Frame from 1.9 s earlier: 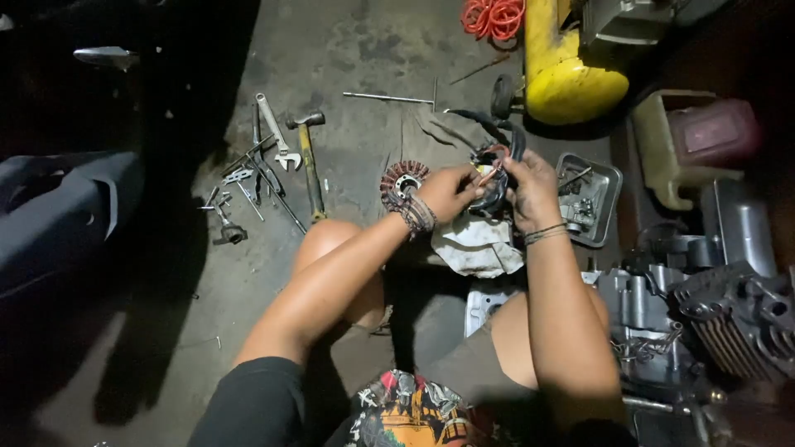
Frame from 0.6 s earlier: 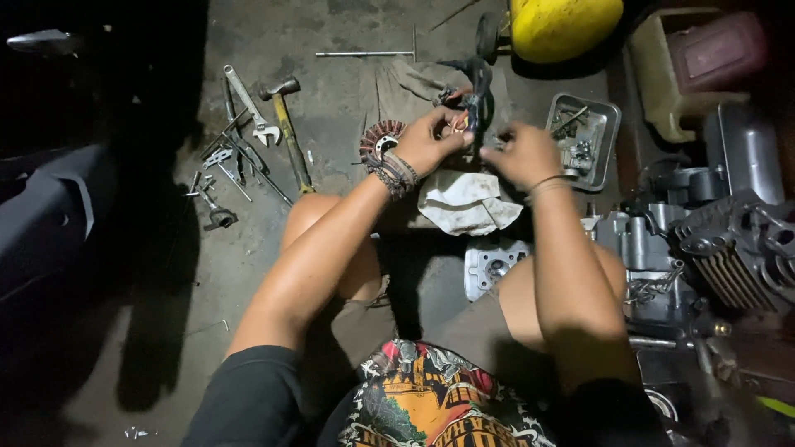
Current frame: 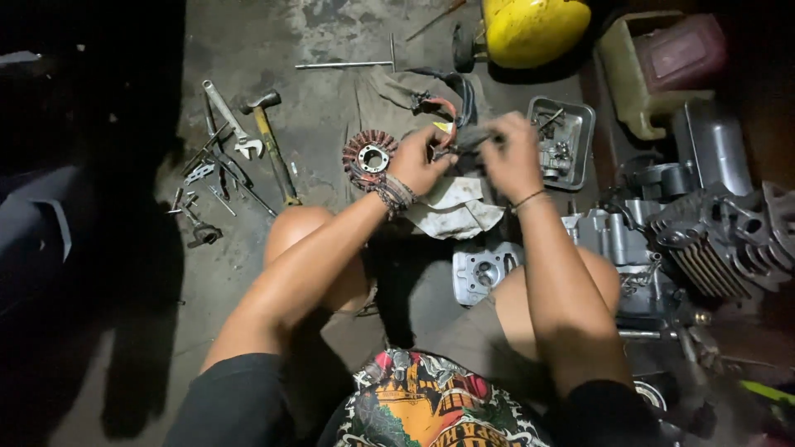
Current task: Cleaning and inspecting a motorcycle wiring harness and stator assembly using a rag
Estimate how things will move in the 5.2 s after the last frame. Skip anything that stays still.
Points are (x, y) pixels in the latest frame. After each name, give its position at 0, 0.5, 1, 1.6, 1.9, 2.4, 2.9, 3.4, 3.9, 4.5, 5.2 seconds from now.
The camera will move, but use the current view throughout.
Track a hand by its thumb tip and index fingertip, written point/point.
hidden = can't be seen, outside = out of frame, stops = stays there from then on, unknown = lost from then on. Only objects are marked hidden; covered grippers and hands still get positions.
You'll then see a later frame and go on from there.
black wiring harness attached to stator: (462, 124) (459, 117) (468, 122) (491, 133) (494, 141) (491, 145) (493, 137) (497, 139) (508, 134) (528, 123) (561, 130)
small dark grey rag: (476, 137) (480, 131) (489, 132) (516, 130) (527, 134) (493, 154) (504, 140) (506, 123) (523, 120) (537, 101) (574, 112)
left hand: (454, 157)/(448, 141) (449, 155)/(442, 142) (450, 162)/(447, 147) (483, 162)/(466, 156) (486, 174)/(474, 149) (473, 185)/(463, 186) (480, 183)/(463, 184) (480, 189)/(463, 187) (478, 189)/(466, 184) (479, 188)/(465, 184) (514, 184)/(511, 137)
right hand: (483, 144)/(479, 129) (488, 137)/(484, 123) (493, 103)/(501, 101) (522, 126)/(522, 120) (523, 129)/(528, 123) (486, 163)/(490, 149) (501, 144)/(507, 136) (488, 111)/(498, 117) (531, 104)/(521, 109) (520, 88)/(531, 82) (557, 97)/(568, 96)

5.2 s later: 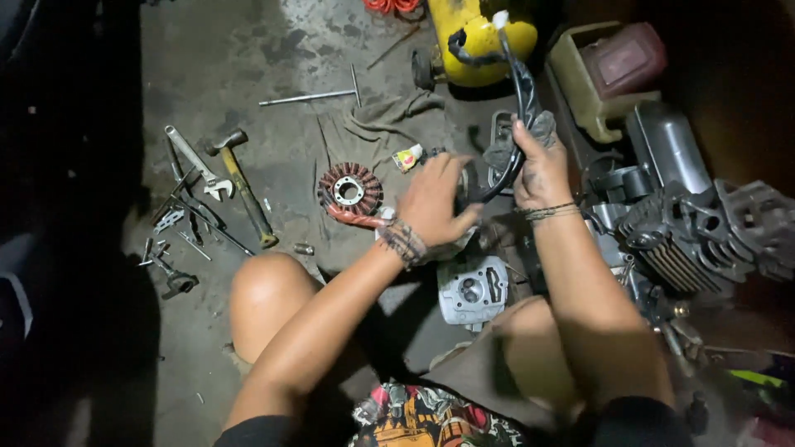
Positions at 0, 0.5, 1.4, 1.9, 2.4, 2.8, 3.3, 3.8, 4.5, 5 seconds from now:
black wiring harness attached to stator: (518, 151) (494, 163) (488, 156) (488, 157) (494, 159) (504, 161) (511, 161) (520, 167) (542, 160) (473, 151)
small dark grey rag: (528, 134) (534, 137) (520, 143) (498, 152) (524, 136) (529, 137) (518, 157) (567, 119) (571, 144) (507, 145)
left hand: (480, 209)/(471, 163) (497, 180)/(502, 186) (490, 182)/(488, 171) (492, 178)/(492, 164) (495, 191)/(491, 185) (506, 207)/(501, 198) (520, 180)/(512, 197) (525, 199)/(524, 192) (531, 193)/(511, 173) (478, 121)/(483, 115)
right hand: (510, 122)/(520, 119) (542, 121)/(522, 120) (509, 148)/(508, 134) (499, 163)/(490, 147) (522, 138)/(508, 125) (505, 134)/(512, 121) (524, 156)/(508, 150) (578, 124)/(563, 117) (539, 129)/(544, 122) (487, 161)/(494, 140)

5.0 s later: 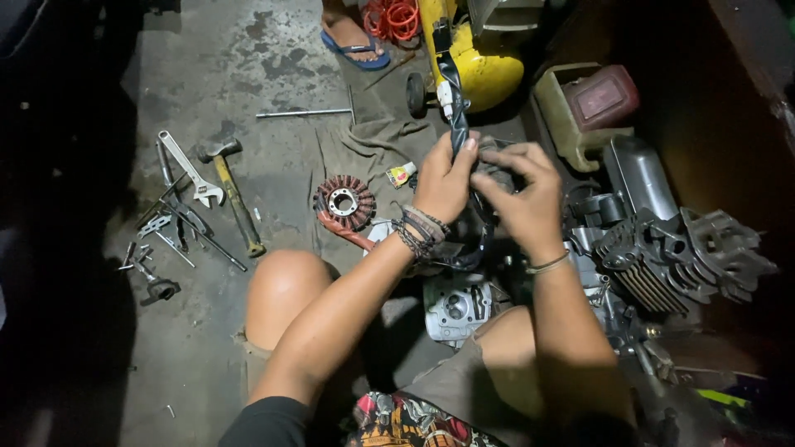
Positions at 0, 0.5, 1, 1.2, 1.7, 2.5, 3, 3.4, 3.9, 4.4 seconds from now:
black wiring harness attached to stator: (466, 168) (478, 168) (472, 181) (470, 171) (461, 172) (478, 189) (472, 189) (499, 222) (503, 219) (480, 203)
small dark grey rag: (497, 164) (506, 153) (485, 145) (516, 144) (527, 147) (521, 142) (584, 135) (556, 143) (563, 155) (492, 153)
left hand: (471, 141)/(476, 136) (489, 153)/(482, 136) (477, 173)/(471, 185) (489, 196)/(474, 193) (482, 192)/(472, 187) (499, 196)/(488, 203) (489, 198)/(477, 205) (510, 240)/(495, 247) (510, 242)/(495, 248) (491, 211)/(490, 210)
right hand: (478, 178)/(485, 159) (526, 156)/(523, 141) (509, 161)/(507, 155) (527, 153)/(525, 147) (544, 164)/(525, 163) (540, 129)/(543, 115) (599, 125)/(587, 112) (565, 120)/(549, 126) (600, 114)/(561, 149) (470, 165)/(467, 152)

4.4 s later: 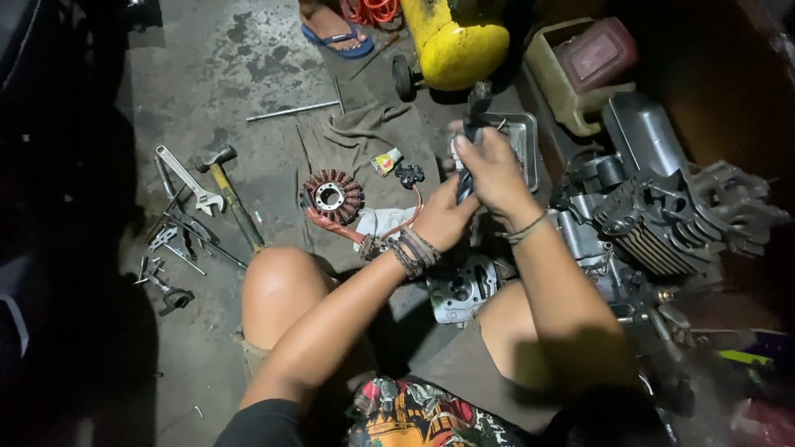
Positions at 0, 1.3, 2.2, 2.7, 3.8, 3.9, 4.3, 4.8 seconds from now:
black wiring harness attached to stator: (466, 184) (424, 163) (383, 146) (381, 143) (406, 149) (419, 157) (437, 177) (408, 151)
small dark grey rag: (472, 130) (442, 190) (434, 193) (456, 203) (458, 130) (457, 137) (464, 149) (520, 117)
left hand: (478, 190)/(478, 189) (392, 125)/(430, 128) (340, 110)/(348, 112) (325, 107)/(336, 107) (415, 144)/(428, 152) (427, 159)/(441, 171) (442, 194)/(452, 202) (425, 142)/(431, 140)
right hand: (450, 145)/(447, 132) (454, 210)/(446, 203) (444, 199)/(424, 187) (456, 197)/(442, 192) (491, 113)/(467, 103) (463, 129)/(451, 128) (468, 127)/(450, 131) (538, 98)/(509, 98)

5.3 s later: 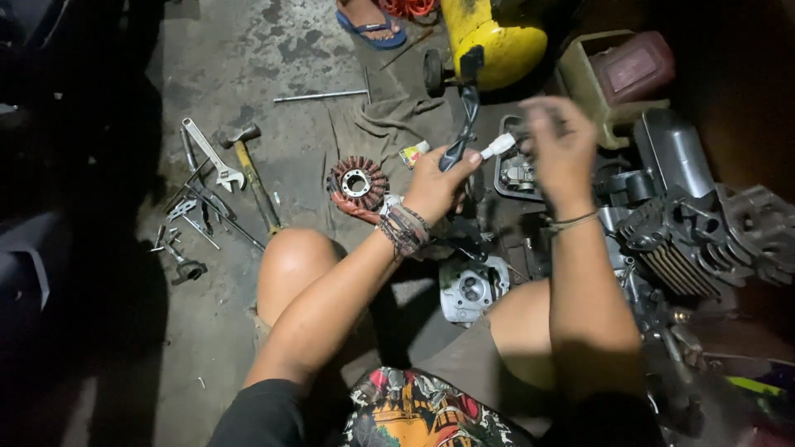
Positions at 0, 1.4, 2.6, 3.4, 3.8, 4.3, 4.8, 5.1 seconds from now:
black wiring harness attached to stator: (451, 159) (453, 160) (441, 161) (452, 166) (448, 161) (459, 162) (459, 166) (471, 174)
small dark grey rag: (537, 124) (496, 160) (483, 170) (482, 136) (546, 128) (515, 145) (512, 153) (510, 158)
left hand: (478, 159)/(475, 159) (478, 159)/(476, 167) (467, 155)/(466, 153) (474, 165)/(475, 170) (472, 161)/(473, 160) (483, 165)/(486, 165) (478, 164)/(479, 176) (498, 180)/(493, 189)
right hand: (533, 111)/(523, 105) (509, 117)/(483, 130) (491, 157)/(481, 110) (474, 136)/(475, 131) (595, 107)/(531, 98) (511, 132)/(500, 100) (480, 146)/(474, 106) (566, 122)/(556, 115)

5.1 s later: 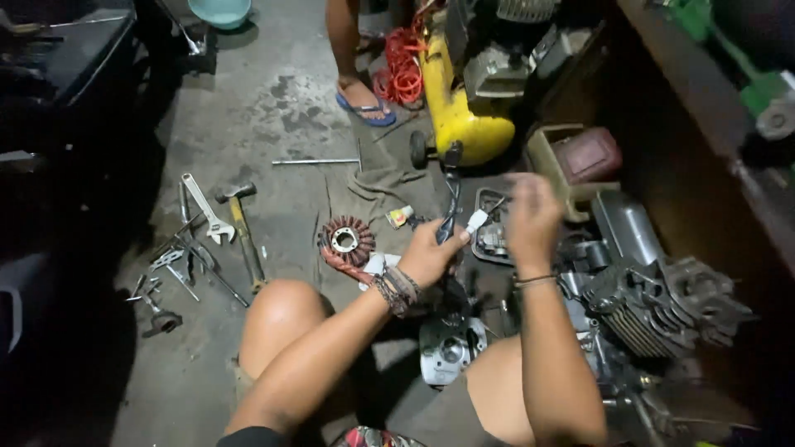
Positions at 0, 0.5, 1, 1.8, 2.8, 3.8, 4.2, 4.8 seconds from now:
black wiring harness attached to stator: (445, 230) (456, 243) (453, 232) (434, 223) (441, 219) (469, 223) (470, 222) (461, 219)
small dark grey rag: (476, 215) (475, 223) (513, 196) (503, 193) (446, 197) (531, 184) (525, 188) (528, 191)
left hand: (469, 235)/(465, 243) (473, 252)/(464, 258) (457, 221)/(458, 238) (440, 207)/(446, 218) (439, 210)/(452, 201) (471, 222)/(484, 200) (470, 222)/(483, 198) (459, 219)/(471, 195)
right hand: (520, 185)/(513, 179) (474, 183)/(456, 189) (529, 170)/(541, 139) (501, 186)/(495, 174) (455, 212)/(437, 182) (523, 191)/(517, 176) (520, 186)/(518, 179) (516, 188)/(511, 179)

